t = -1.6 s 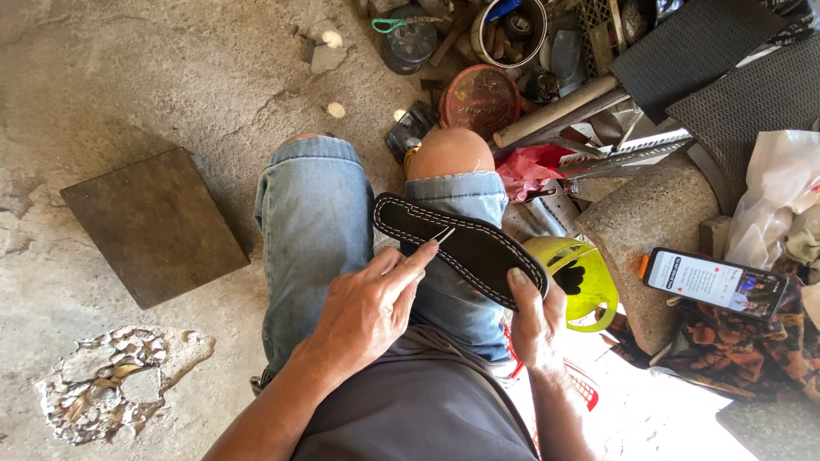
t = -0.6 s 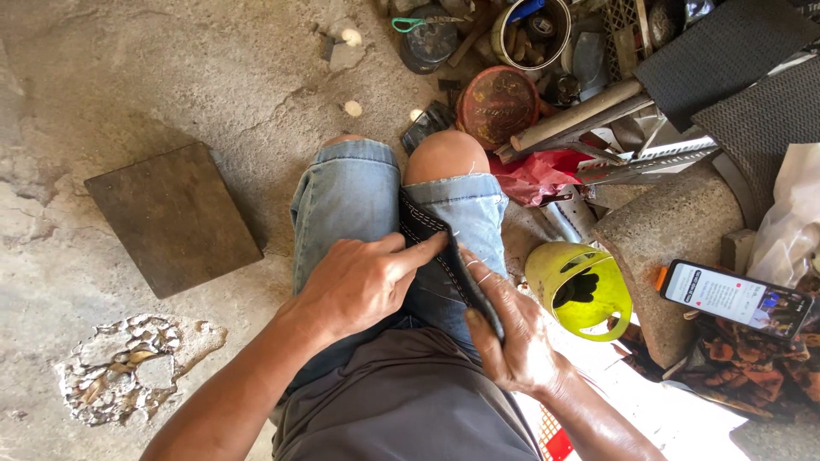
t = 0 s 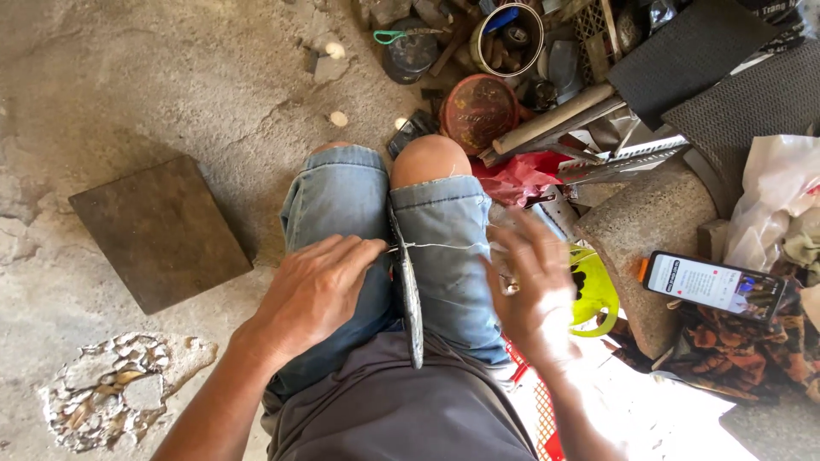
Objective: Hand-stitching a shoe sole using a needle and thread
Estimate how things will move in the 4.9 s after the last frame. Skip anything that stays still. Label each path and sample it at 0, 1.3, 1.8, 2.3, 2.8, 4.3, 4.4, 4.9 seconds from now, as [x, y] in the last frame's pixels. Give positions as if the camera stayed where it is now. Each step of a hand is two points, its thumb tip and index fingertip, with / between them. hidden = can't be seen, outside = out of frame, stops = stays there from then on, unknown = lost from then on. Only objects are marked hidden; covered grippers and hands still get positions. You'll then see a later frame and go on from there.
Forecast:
black shoe sole with white stitching: [407, 284] [385, 281] [419, 273] [434, 263] stops
metal stitching needle: [391, 248] hidden [385, 273] [386, 266] [415, 250] [415, 254] [413, 255] [414, 248]
white thread: [446, 246] [364, 246] [389, 252] [401, 245] [405, 242] [409, 243] [405, 249] [572, 274]
left hand: [368, 263]/[387, 255] [357, 275]/[308, 291] [414, 287]/[362, 282] [393, 286]/[351, 282] [408, 269]/[413, 272] [407, 268]/[410, 267] [409, 268]/[411, 270] [416, 268]/[420, 271]
right hand: [484, 254]/[491, 231] [429, 260]/[422, 230] [483, 317]/[477, 328] [468, 288]/[457, 244] [462, 289]/[449, 267] [461, 314]/[463, 281] [519, 331]/[493, 263] [608, 271]/[587, 289]

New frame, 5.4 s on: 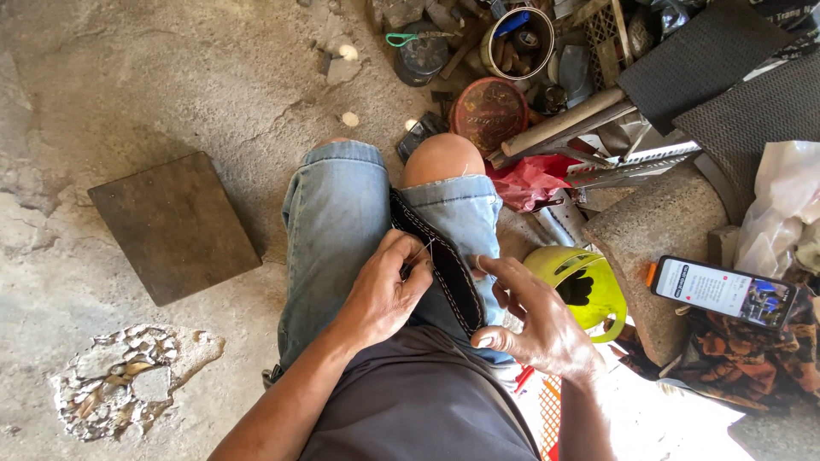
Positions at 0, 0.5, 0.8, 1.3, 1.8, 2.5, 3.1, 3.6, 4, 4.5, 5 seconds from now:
black shoe sole with white stitching: [446, 265] [450, 263] [454, 256] [460, 252] [458, 250] [448, 250] [446, 244] [412, 270] [395, 296] [393, 341] [385, 333]
metal stitching needle: [428, 247] [435, 250] [440, 246] [423, 245] [448, 241] [436, 241] hidden hidden hidden hidden hidden
white thread: [430, 243] [439, 244] [443, 239] [446, 241] [453, 236] [457, 240] [462, 243] [460, 234] [425, 303] hidden hidden
left hand: [425, 264]/[425, 268] [432, 263]/[432, 266] [430, 261]/[428, 268] [401, 288]/[411, 241] [422, 275]/[442, 251] [401, 274]/[431, 240] [410, 268]/[440, 232] [374, 255]/[400, 239] [368, 283]/[381, 266] [376, 357]/[381, 356] [373, 347]/[368, 353]
right hand: [472, 346]/[475, 258] [477, 341]/[472, 294] [503, 298]/[496, 295] [502, 270]/[487, 252] [496, 266]/[482, 249] [468, 295]/[475, 253] [459, 289]/[464, 246] [514, 233]/[524, 213] [445, 324]/[445, 328] [422, 336]/[411, 316] [419, 352]/[400, 325]

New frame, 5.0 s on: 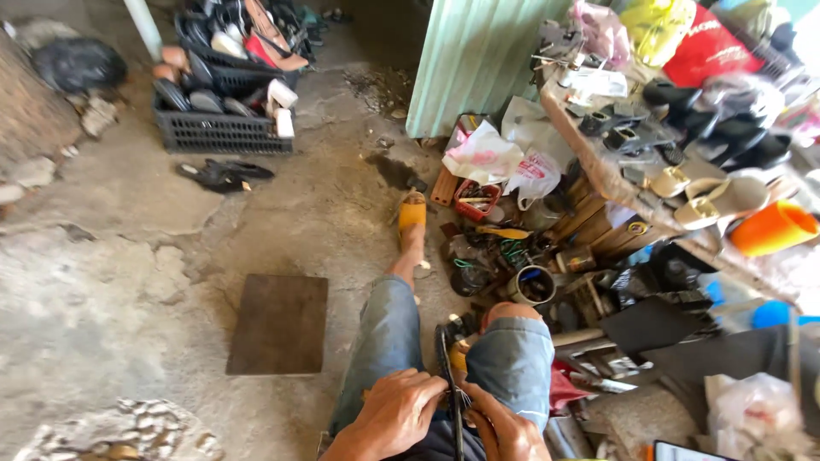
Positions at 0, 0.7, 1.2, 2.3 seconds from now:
black shoe sole with white stitching: [451, 387] [422, 370] [437, 336] [452, 328]
left hand: [440, 395]/[434, 400] [413, 359]/[421, 360] [433, 324]/[429, 334] [418, 334]/[397, 343]
right hand: [470, 416]/[462, 384] [438, 372]/[430, 349] [451, 331]/[446, 316] [476, 333]/[475, 337]

